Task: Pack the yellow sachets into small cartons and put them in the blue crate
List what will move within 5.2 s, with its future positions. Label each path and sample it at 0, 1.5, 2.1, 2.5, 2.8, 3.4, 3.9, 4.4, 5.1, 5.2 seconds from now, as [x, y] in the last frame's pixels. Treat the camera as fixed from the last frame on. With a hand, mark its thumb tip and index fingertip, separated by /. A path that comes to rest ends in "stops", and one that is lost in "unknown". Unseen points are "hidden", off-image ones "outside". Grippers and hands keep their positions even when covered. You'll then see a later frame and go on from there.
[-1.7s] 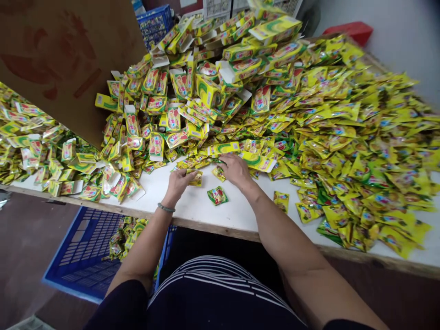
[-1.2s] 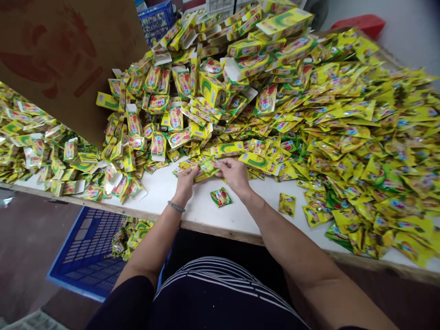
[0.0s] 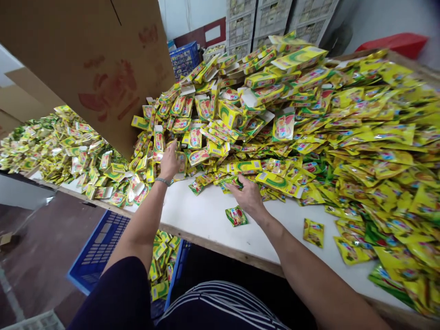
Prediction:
small yellow carton: [179, 165] [222, 196] [219, 197] [218, 198] [216, 198] [216, 197] [216, 199] [213, 199] hidden hidden
left hand: [183, 160]/[176, 141] [226, 190]/[221, 189] [224, 192]/[223, 186] [223, 193]/[221, 186] [220, 191]/[218, 186] [220, 190]/[216, 181] [217, 188]/[209, 182] [213, 187]/[207, 183] [162, 213]/[157, 207] [179, 209]/[176, 204]
right hand: [226, 183]/[232, 186] [237, 178]/[249, 183] [228, 181]/[227, 180] [224, 182]/[224, 186] [220, 186]/[217, 193] [221, 186]/[220, 189] [219, 186]/[217, 185] [220, 191]/[214, 185] [245, 171]/[241, 160] [246, 171]/[241, 161]

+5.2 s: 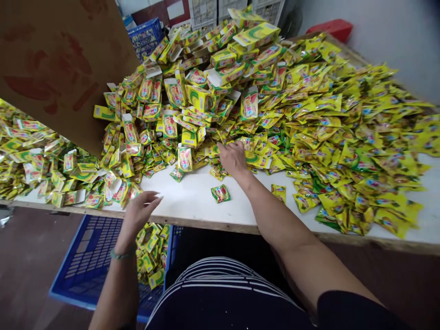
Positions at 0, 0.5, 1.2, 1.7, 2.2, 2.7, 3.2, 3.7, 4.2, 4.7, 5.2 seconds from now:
small yellow carton: [225, 148] [225, 141] [202, 177] [202, 178] [203, 180] [204, 181] [203, 180] [200, 180] stops
bunch of yellow and green sachets: hidden hidden [225, 166] [224, 162] [216, 163] [210, 165] [209, 166] [205, 166] hidden hidden hidden
left hand: [161, 199]/[158, 196] [206, 161]/[206, 164] [205, 172]/[202, 170] [206, 173]/[202, 171] [205, 171]/[203, 169] [207, 176]/[203, 168] [207, 174]/[203, 167] [205, 173]/[202, 166] [205, 173]/[201, 167] [199, 166]/[196, 162] [200, 167]/[192, 163]
right hand: [221, 152]/[215, 144] [224, 146]/[224, 145] [225, 169]/[228, 165] [221, 165]/[224, 164] [212, 165]/[212, 159] [208, 167]/[213, 167] [209, 166]/[212, 166] [206, 167]/[210, 167] [204, 170]/[201, 171] [200, 167]/[203, 173] [201, 168]/[200, 169]

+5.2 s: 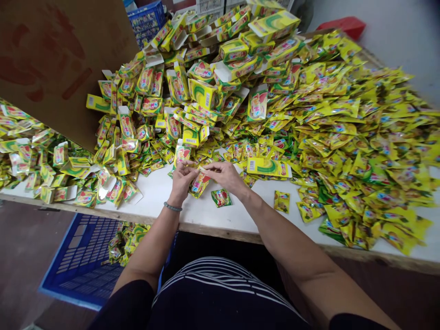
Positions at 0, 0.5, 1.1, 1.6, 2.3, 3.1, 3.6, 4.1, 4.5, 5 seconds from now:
small yellow carton: [200, 183] [200, 181] [171, 202] hidden hidden hidden hidden hidden hidden hidden
small yellow carton: [182, 155] [182, 155] [182, 155] [182, 155] [182, 155] [183, 159] [199, 175] [207, 183] [202, 184] [203, 185]
bunch of green and yellow sachets: [221, 198] [221, 198] [221, 198] [221, 198] [209, 170] [214, 160] [224, 154] [216, 169] [209, 168] [208, 170]
left hand: [202, 170]/[193, 164] [200, 169]/[195, 165] [176, 189]/[172, 183] [207, 191]/[201, 191] [203, 171]/[199, 171] [198, 164]/[181, 155] [203, 184]/[193, 178] [212, 183]/[209, 176] [208, 180]/[205, 173] [208, 180]/[206, 173]
right hand: [203, 170]/[201, 171] [206, 166]/[202, 170] [213, 160]/[210, 165] [215, 175]/[219, 163] [205, 170]/[208, 165] [208, 162]/[209, 160] [215, 153]/[216, 150] [214, 169]/[211, 166] [210, 169]/[211, 166] [210, 169]/[206, 166]

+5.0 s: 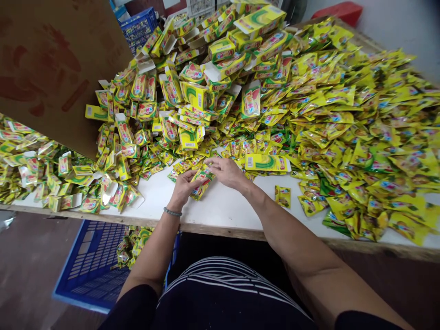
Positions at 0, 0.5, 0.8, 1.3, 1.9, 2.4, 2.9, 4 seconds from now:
small yellow carton: [200, 185] [196, 176] [194, 181] [194, 185] [197, 185] [194, 186] [130, 240] hidden
left hand: [206, 180]/[203, 173] [198, 171]/[188, 161] [197, 173]/[192, 164] [197, 174]/[189, 168] [198, 175]/[194, 168] [196, 174]/[192, 167] [147, 224]/[145, 219] [185, 168]/[177, 170]
right hand: [207, 169]/[203, 167] [205, 162]/[204, 159] [201, 172]/[199, 169] [198, 170]/[195, 174] [201, 172]/[197, 171] [197, 174]/[190, 167] [213, 164]/[209, 152] [214, 166]/[210, 161]

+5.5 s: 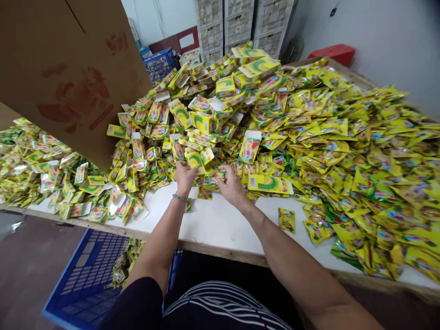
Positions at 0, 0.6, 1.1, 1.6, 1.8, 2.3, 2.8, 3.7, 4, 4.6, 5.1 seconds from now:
small yellow carton: hidden [198, 187] [206, 204] [207, 206] [210, 206] [207, 205] [206, 205] [200, 194] [203, 194] [201, 200] [199, 198]
bunch of yellow and green sachets: [217, 176] [210, 179] [214, 188] [215, 191] [216, 192] [212, 191] [211, 189] hidden hidden hidden hidden
right hand: [214, 177]/[217, 169] [209, 180]/[209, 174] [218, 184]/[211, 181] [223, 188]/[213, 188] [217, 190]/[210, 185] [209, 180]/[216, 180] [210, 184]/[217, 184] [201, 186]/[202, 183] [204, 186]/[205, 186] [202, 187]/[200, 185] [204, 186]/[198, 187]

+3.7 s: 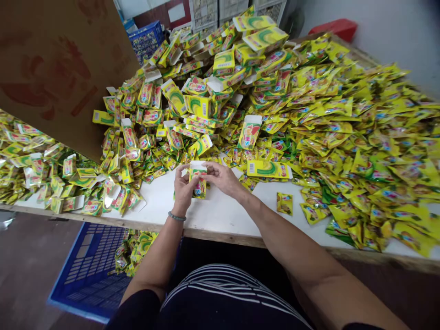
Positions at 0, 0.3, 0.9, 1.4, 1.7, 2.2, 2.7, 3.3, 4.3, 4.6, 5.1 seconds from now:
small yellow carton: [199, 182] [202, 182] [200, 188] [199, 186] [197, 190] [145, 234] hidden hidden hidden hidden hidden
small yellow carton: [200, 146] [200, 146] [200, 146] [200, 146] [200, 146] [200, 146] [200, 146] [200, 146] [198, 143] [193, 143] [210, 179]
bunch of yellow and green sachets: hidden hidden hidden hidden hidden [204, 180] [206, 182] [205, 178] [221, 162] [226, 156] [218, 164]
left hand: [201, 175]/[191, 167] [203, 176]/[197, 169] [200, 176]/[191, 172] [196, 175]/[191, 172] [196, 177]/[191, 173] [162, 222]/[159, 215] [187, 192]/[183, 186] [198, 174]/[197, 175] [204, 150]/[198, 145] [198, 152]/[194, 148] [212, 174]/[208, 171]
right hand: [201, 174]/[200, 170] [204, 173]/[204, 173] [202, 175]/[199, 173] [204, 173]/[197, 175] [199, 181]/[193, 176] [207, 169]/[209, 177] [204, 185]/[205, 178] [204, 174]/[207, 175] [220, 154]/[220, 155] [221, 151]/[219, 153] [216, 163]/[215, 159]

